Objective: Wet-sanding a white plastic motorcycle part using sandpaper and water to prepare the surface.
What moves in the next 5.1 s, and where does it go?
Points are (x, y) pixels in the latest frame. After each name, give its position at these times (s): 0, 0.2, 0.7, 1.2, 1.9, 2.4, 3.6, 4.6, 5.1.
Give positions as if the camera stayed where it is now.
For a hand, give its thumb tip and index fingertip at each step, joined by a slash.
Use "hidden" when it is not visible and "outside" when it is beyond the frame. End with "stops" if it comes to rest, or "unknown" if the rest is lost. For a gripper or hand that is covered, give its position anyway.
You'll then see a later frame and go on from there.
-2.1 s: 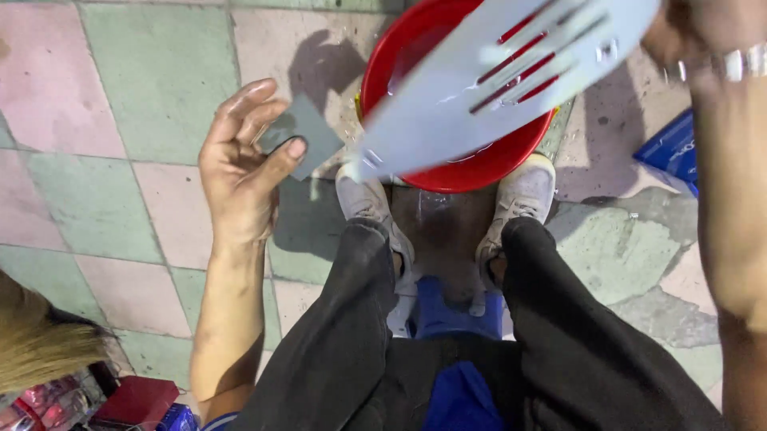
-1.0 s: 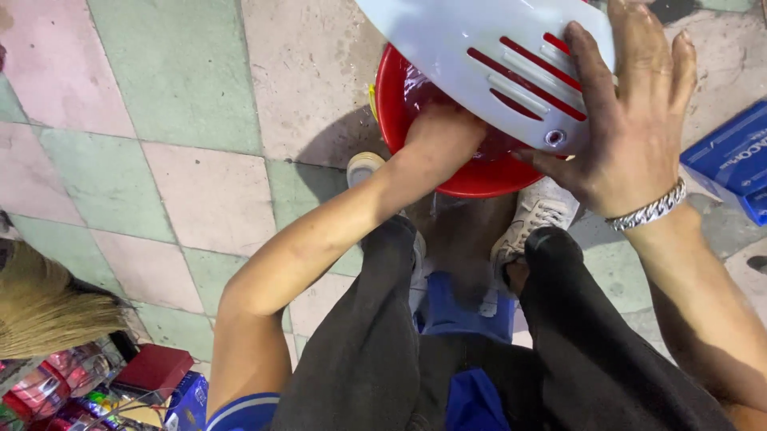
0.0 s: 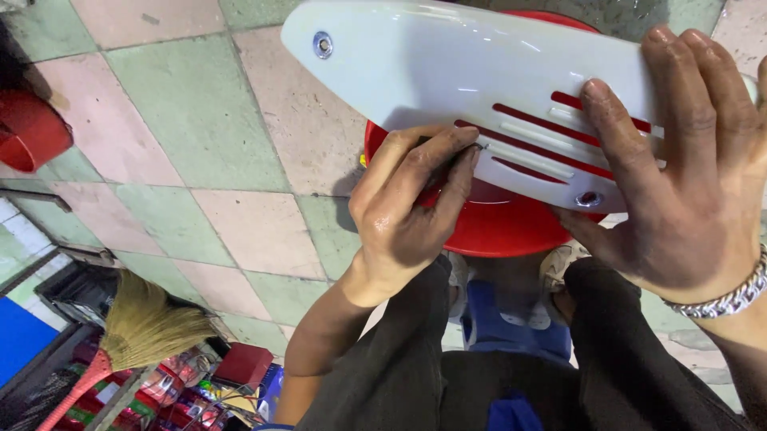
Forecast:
white slotted plastic motorcycle cover: (527, 96) (531, 96) (537, 90) (547, 86) (550, 85) stops
small dark gray sandpaper piece: (441, 171) (439, 164) (443, 164) (442, 155) (459, 152) (466, 142) (465, 150) (464, 156) (467, 148)
left hand: (472, 150)/(461, 132) (475, 151)/(439, 114) (477, 146)/(435, 111) (479, 142)/(456, 116) (490, 126)/(495, 103) (490, 124)/(490, 103) (490, 130)/(493, 107) (486, 132)/(493, 116) (487, 130)/(493, 109)
right hand: (549, 191)/(596, 83) (508, 200)/(594, 83) (493, 184)/(586, 79) (501, 189)/(583, 53) (498, 184)/(580, 51) (498, 167)/(574, 46) (495, 160)/(576, 48) stops

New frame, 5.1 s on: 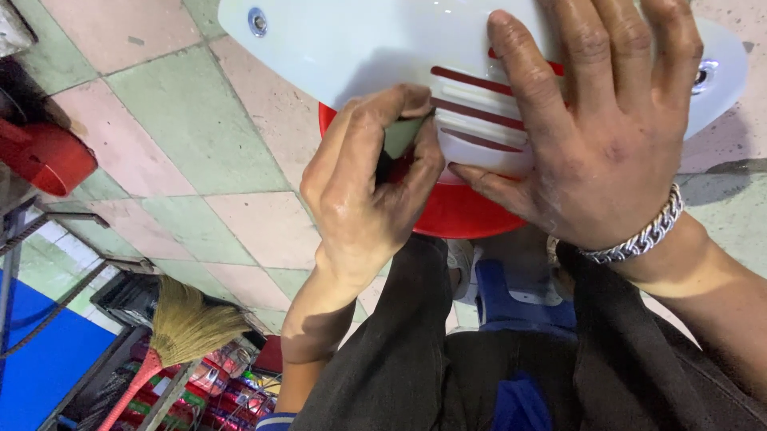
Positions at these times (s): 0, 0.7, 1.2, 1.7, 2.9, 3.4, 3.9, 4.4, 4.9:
white slotted plastic motorcycle cover: (483, 65) (470, 79) (454, 92) (455, 91) (495, 103) (494, 109) stops
small dark gray sandpaper piece: (401, 140) (388, 160) (382, 165) (386, 167) (414, 195) (428, 192) (415, 192) (420, 197) (412, 195)
left hand: (423, 118)/(416, 97) (417, 141)/(390, 125) (413, 137)/(390, 128) (415, 137)/(400, 133) (423, 180)/(416, 159) (433, 211)/(431, 175) (422, 207)/(429, 201) (404, 208)/(418, 216) (416, 212)/(419, 219)
right hand: (438, 145)/(501, 15) (454, 207)/(535, 83) (450, 210)/(517, 99) (449, 212)/(515, 95) (516, 203)/(427, 84) (540, 192)/(428, 82) (546, 183)/(434, 75) (542, 177)/(435, 78) (550, 178)/(444, 79)

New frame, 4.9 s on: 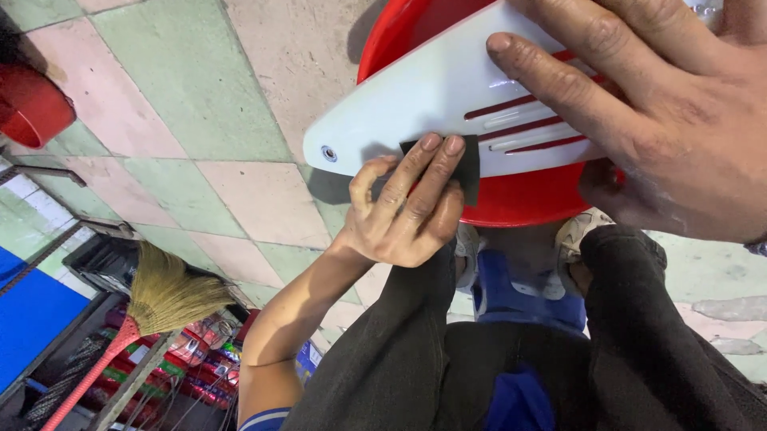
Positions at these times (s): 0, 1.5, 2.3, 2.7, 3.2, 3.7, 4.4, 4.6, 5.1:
white slotted plastic motorcycle cover: (545, 78) (546, 78) (548, 76) (544, 80) (545, 77) (549, 82) (549, 77) (589, 63) (579, 88)
small dark gray sandpaper piece: (446, 170) (453, 152) (453, 153) (451, 158) (450, 155) (401, 209) (601, 240) (638, 204) (656, 206)
left hand: (451, 189)/(449, 197) (488, 173)/(491, 166) (488, 181)/(492, 172) (483, 192)/(490, 180) (488, 184)/(489, 176) (405, 223)/(409, 218) (513, 176)/(437, 46) (556, 183)/(467, 51) (546, 209)/(483, 77)
right hand: (596, 163)/(505, 34) (591, 159)/(499, 38) (574, 151)/(496, 38) (567, 149)/(488, 37) (571, 153)/(490, 34) (541, 210)/(498, 91) (563, 272)/(578, 206) (562, 218)/(617, 194) (584, 210)/(612, 181)

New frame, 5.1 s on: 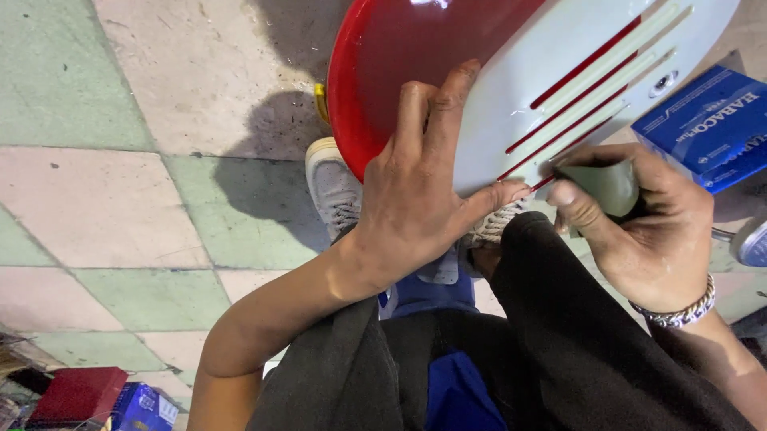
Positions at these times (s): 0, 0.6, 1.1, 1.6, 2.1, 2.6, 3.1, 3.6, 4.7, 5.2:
small dark gray sandpaper piece: (603, 188) (603, 196) (582, 172) (612, 192) (617, 199) (607, 194) (609, 187) (608, 182) (604, 185) (612, 185)
left hand: (532, 192)/(471, 65) (516, 189)/(479, 96) (517, 185)/(478, 90) (520, 185)/(483, 91) (521, 187)/(479, 91) (520, 184)/(483, 91) (521, 186)/(481, 89) (529, 185)/(472, 84) stops
right hand: (546, 195)/(564, 170) (571, 171)/(578, 167) (561, 163)/(579, 162) (567, 170)/(591, 168) (582, 174)/(595, 172) (567, 166)/(580, 170) (567, 165)/(606, 159) (565, 157)/(611, 152) (566, 149)/(609, 152) (573, 166)/(595, 166)

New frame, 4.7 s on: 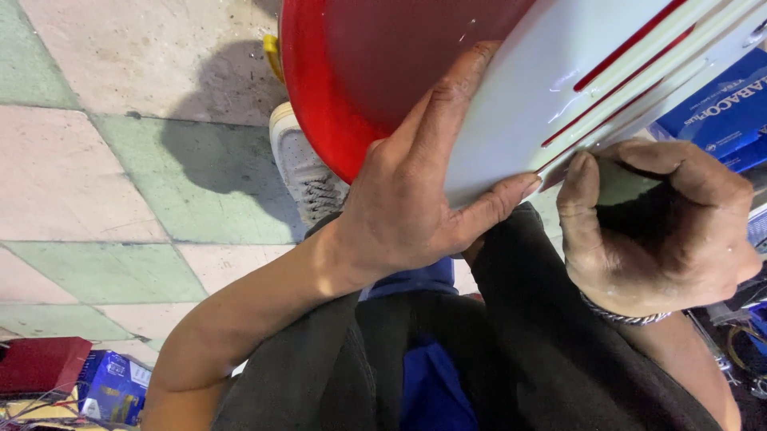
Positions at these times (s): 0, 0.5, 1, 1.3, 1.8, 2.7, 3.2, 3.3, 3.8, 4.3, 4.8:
white slotted plastic motorcycle cover: (597, 62) (597, 61) (593, 61) (592, 66) (583, 67) (583, 67) (588, 67) (590, 69) (596, 64) (620, 70) (622, 64)
small dark gray sandpaper piece: (629, 194) (637, 193) (596, 160) (605, 156) (585, 163) (584, 161) (596, 157) (624, 149) (633, 180) (671, 186) (653, 189)
left hand: (535, 184)/(480, 54) (536, 189)/(481, 57) (535, 189)/(477, 55) (533, 189)/(475, 56) (531, 186)/(473, 55) (534, 188)/(477, 57) (535, 189)/(481, 56) (537, 190)/(481, 56) (538, 186)/(481, 53) (556, 217)/(486, 111) (565, 216)/(492, 131)
right hand: (587, 144)/(642, 153) (590, 164)/(620, 168) (579, 170)/(596, 174) (590, 174)/(605, 173) (595, 206)/(586, 183) (585, 207)/(578, 188) (607, 195)/(599, 179) (606, 160)/(628, 179) (586, 164)/(613, 176) (634, 160)/(719, 145) (608, 153)/(688, 160)

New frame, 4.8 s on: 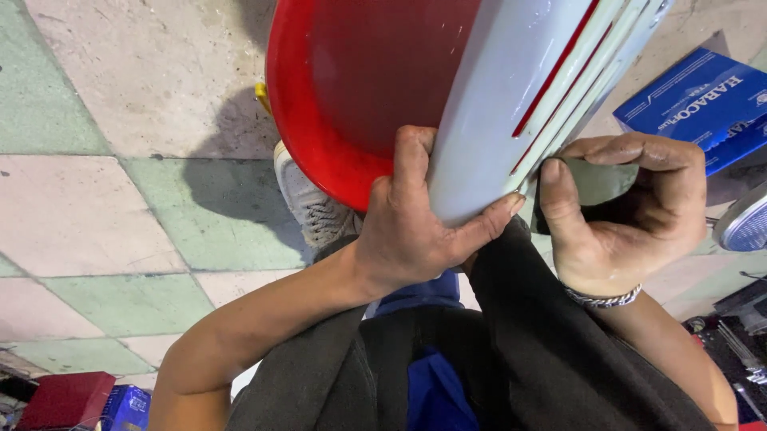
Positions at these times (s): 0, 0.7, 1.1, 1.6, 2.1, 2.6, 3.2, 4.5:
white slotted plastic motorcycle cover: (539, 84) (552, 87) (558, 88) (567, 87) (562, 86) (564, 79) (561, 82) (579, 89)
small dark gray sandpaper piece: (593, 186) (630, 157) (643, 149) (650, 143) (646, 144) (687, 98) (669, 127) (631, 170)
left hand: (513, 213)/(446, 146) (520, 218)/(454, 152) (529, 219)/(465, 155) (531, 218)/(471, 163) (530, 217)/(468, 157) (527, 215)/(463, 156) (525, 213)/(455, 158) (531, 222)/(478, 176)
right hand: (552, 158)/(617, 158) (576, 136)/(641, 118) (585, 130)/(657, 115) (586, 130)/(651, 112) (580, 134)/(649, 120) (620, 72)/(720, 51) (623, 110)/(724, 77) (579, 147)/(650, 142)

